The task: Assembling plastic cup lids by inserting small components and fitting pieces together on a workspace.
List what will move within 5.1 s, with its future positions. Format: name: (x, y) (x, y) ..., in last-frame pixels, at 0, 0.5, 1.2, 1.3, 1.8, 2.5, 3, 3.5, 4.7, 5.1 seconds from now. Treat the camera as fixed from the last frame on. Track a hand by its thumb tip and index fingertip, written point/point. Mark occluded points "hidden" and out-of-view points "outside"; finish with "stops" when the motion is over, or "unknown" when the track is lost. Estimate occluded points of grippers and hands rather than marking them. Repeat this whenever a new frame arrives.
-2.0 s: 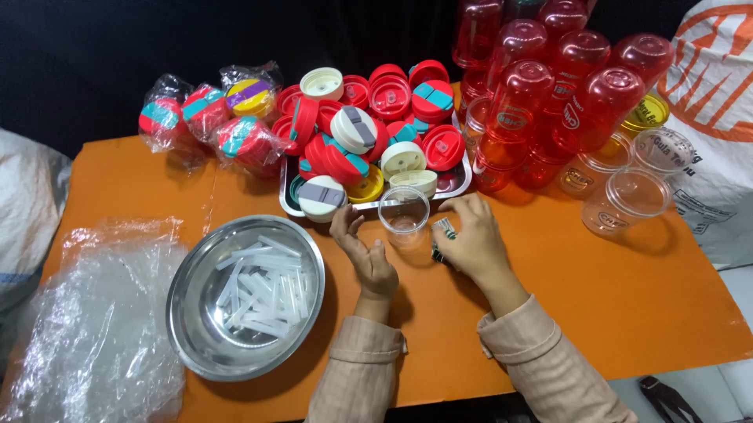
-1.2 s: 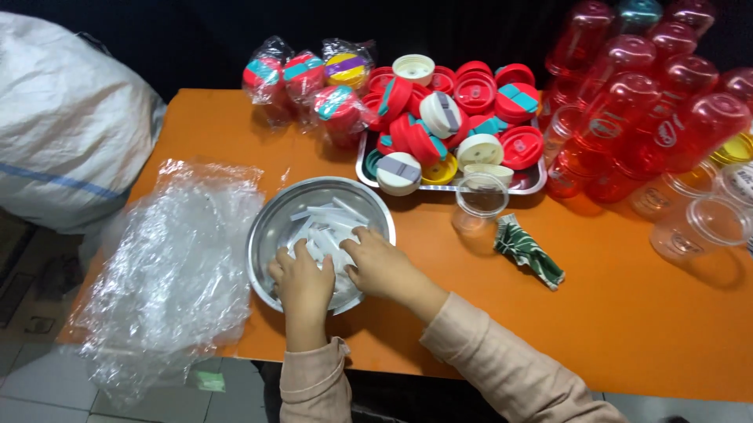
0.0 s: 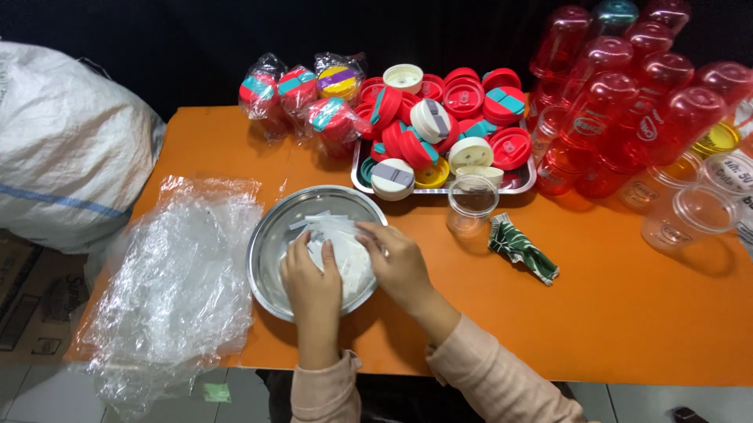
green and white patterned cloth: (521, 248) (521, 248) (444, 218) (443, 220) (423, 260) (432, 262) (448, 254) (418, 254) (422, 261) (441, 259)
short translucent straw: hidden (362, 245) (389, 237) (393, 240) (398, 245) (431, 233) (425, 245) (384, 249) (426, 236) (424, 248)
left hand: (328, 243)/(309, 233) (368, 245)/(384, 246) (390, 254)/(403, 248) (394, 258)/(410, 256) (402, 259)/(407, 279) (407, 252)/(416, 279) (411, 254)/(420, 276) (376, 248)/(385, 246) (401, 251)/(410, 271) (412, 253)/(418, 279)
right hand: (359, 236)/(356, 224) (424, 255)/(422, 246) (442, 227)/(443, 209) (432, 229)/(433, 206) (407, 257)/(402, 245) (418, 245)/(415, 244) (443, 224)/(440, 227) (411, 249)/(406, 252) (405, 260)/(410, 258) (434, 229)/(433, 231)

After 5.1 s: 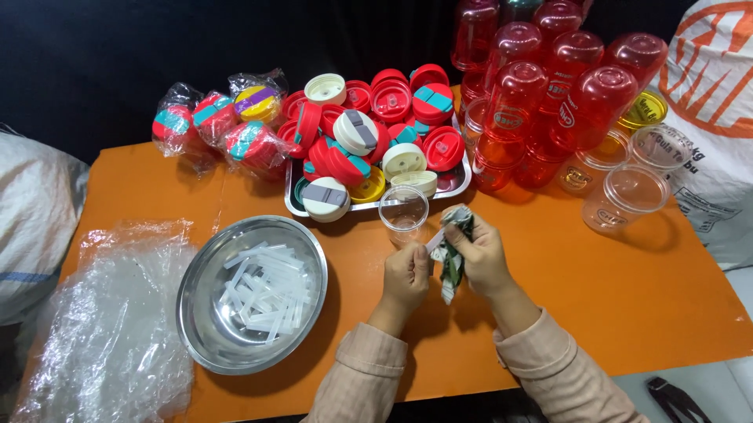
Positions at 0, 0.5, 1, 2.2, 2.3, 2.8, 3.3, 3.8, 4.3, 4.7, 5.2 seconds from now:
green and white patterned cloth: (453, 253) (468, 264) (429, 266) (426, 260) (428, 258) (430, 262) (445, 260) (432, 270) (451, 266) (456, 260) (474, 272)
short translucent straw: (434, 241) (436, 240) (434, 234) (390, 238) (388, 238) (402, 242) (426, 232) (428, 233) (432, 242) (431, 240) (434, 248)
left hand: (422, 246)/(427, 272) (409, 243)/(421, 263) (400, 242)/(412, 266) (390, 234)/(389, 221) (384, 233)/(383, 217) (409, 249)/(405, 235) (409, 243)/(421, 269) (412, 246)/(422, 266) (418, 244)/(422, 276) (411, 246)/(415, 280) (410, 246)/(411, 281)
right hand: (445, 221)/(444, 223) (452, 215)/(448, 220) (407, 254)/(410, 246) (411, 247)/(412, 243) (412, 251)/(414, 242) (422, 246)/(418, 234) (436, 232)/(451, 210) (416, 255)/(415, 234) (447, 218)/(442, 217) (452, 219)/(443, 216) (453, 226)/(444, 233)

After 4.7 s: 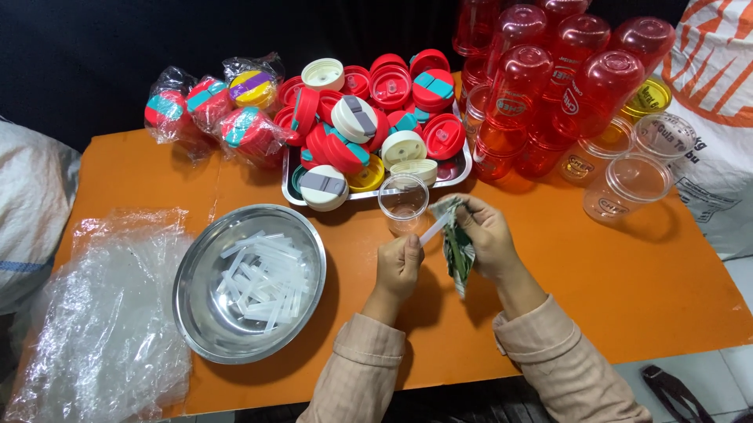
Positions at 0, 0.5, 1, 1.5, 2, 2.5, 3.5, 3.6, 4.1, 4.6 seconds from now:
green and white patterned cloth: (458, 249) (475, 261) (429, 269) (463, 251) (445, 256) (433, 274) (441, 248) (424, 254) (431, 259) (453, 246)
short translucent straw: (433, 229) (435, 238) (432, 226) (435, 230) (421, 236) (396, 236) (427, 228) (419, 216) (436, 218) (439, 229)
left hand: (413, 235)/(416, 269) (411, 235)/(412, 270) (407, 228)/(418, 250) (411, 236)/(412, 266) (408, 234)/(403, 258) (371, 217)/(391, 219) (421, 233)/(428, 256) (406, 230)/(417, 252) (417, 231)/(421, 257) (427, 233)/(425, 263)
right hand: (454, 208)/(445, 204) (455, 215)/(446, 223) (407, 239)/(406, 230) (461, 206)/(457, 205) (434, 225)/(433, 216) (407, 250)/(411, 241) (437, 221)/(434, 210) (417, 242)/(416, 220) (426, 231)/(419, 219) (454, 209)/(445, 203)

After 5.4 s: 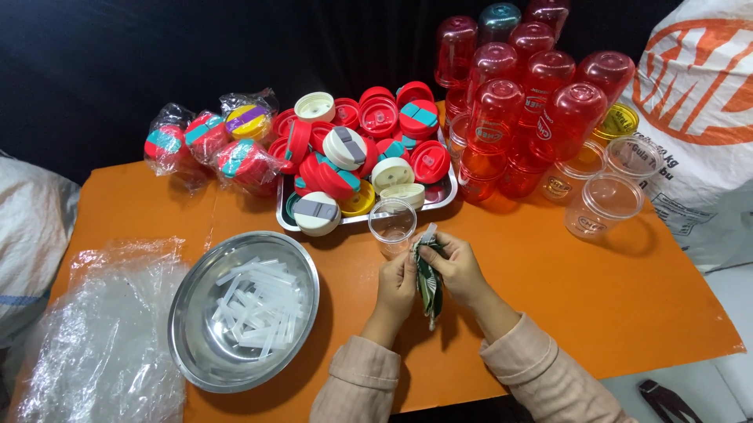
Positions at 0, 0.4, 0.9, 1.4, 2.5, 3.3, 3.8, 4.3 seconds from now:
green and white patterned cloth: (428, 278) (441, 264) (425, 281) (428, 268) (419, 266) (435, 267) (446, 265) (423, 269)
short translucent straw: (426, 237) (429, 248) (422, 238) (395, 245) (407, 241) (423, 250) (420, 246) (416, 246)
left hand: (410, 254)/(416, 277) (420, 252)/(423, 285) (406, 253)/(415, 273) (394, 248)/(396, 257) (398, 247)/(408, 275) (417, 248)/(415, 286) (419, 250)/(416, 258) (416, 249)/(416, 249)
right hand: (417, 246)/(412, 240) (440, 228)/(436, 223) (411, 247)/(407, 237) (421, 237)/(416, 230) (408, 249)/(404, 242) (431, 229)/(425, 228) (446, 222)/(438, 225) (423, 236)/(420, 229)

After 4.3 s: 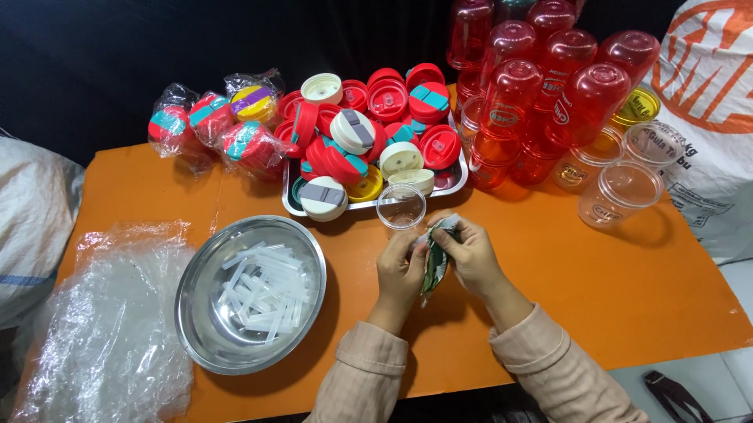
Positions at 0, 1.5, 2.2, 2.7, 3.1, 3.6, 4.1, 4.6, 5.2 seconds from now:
green and white patterned cloth: (435, 261) (438, 244) (423, 248) (460, 281) (460, 281) (460, 281) (460, 281) (460, 281) (453, 237)
short translucent straw: (426, 236) (424, 273) (421, 281) hidden hidden hidden (426, 265) stops
clear plastic cup: (401, 211) (398, 219) (357, 230) stops
cream lid with grey stripe: (412, 180) (412, 180) (412, 180) (412, 180) (408, 183) (417, 182) (417, 205) (384, 233) (369, 237)
left hand: (426, 239)/(425, 240) (416, 239)/(368, 218) (384, 230)/(348, 218) (443, 235)/(415, 205) (431, 221)/(400, 197) (424, 230)/(403, 201) (414, 257)/(372, 205) (385, 273)/(349, 214) (408, 268)/(342, 220)
right hand: (433, 226)/(430, 219) (426, 242)/(421, 221) (413, 243)/(404, 233) (432, 220)/(432, 189) (418, 215)/(416, 186) (418, 207)/(416, 200) (436, 226)/(433, 229) (433, 223)/(424, 218) (455, 239)/(451, 220)

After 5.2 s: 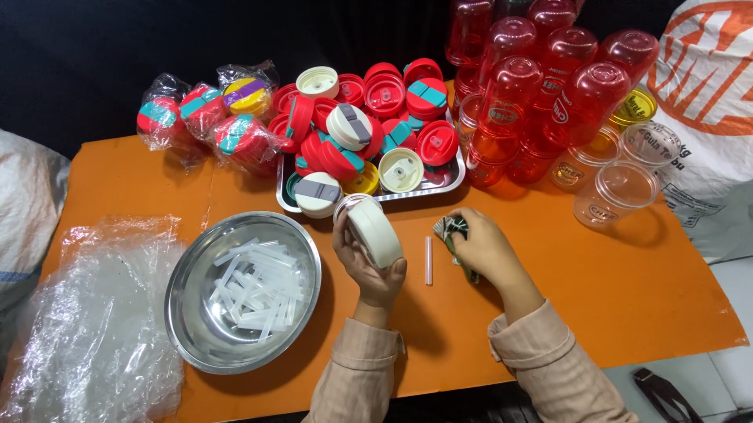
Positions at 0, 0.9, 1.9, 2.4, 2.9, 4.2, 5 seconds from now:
green and white patterned cloth: (454, 233) (429, 228) (403, 236) (414, 228) (400, 229) (406, 222) (394, 244)
cream lid with grey stripe: (373, 231) (387, 228) (377, 240) (383, 242) (387, 244) (366, 238) (368, 240)
left hand: (412, 263)/(345, 214) (430, 250)/(360, 213) (347, 253)/(371, 212) (354, 253)/(380, 212) (360, 250)/(383, 211) (329, 254)/(355, 209) (337, 259)/(358, 213)
right hand: (456, 235)/(451, 216) (411, 235)/(414, 208) (396, 241)/(386, 242) (410, 229)/(398, 228) (398, 242)/(380, 228) (376, 268)/(359, 264) (391, 250)/(377, 249)

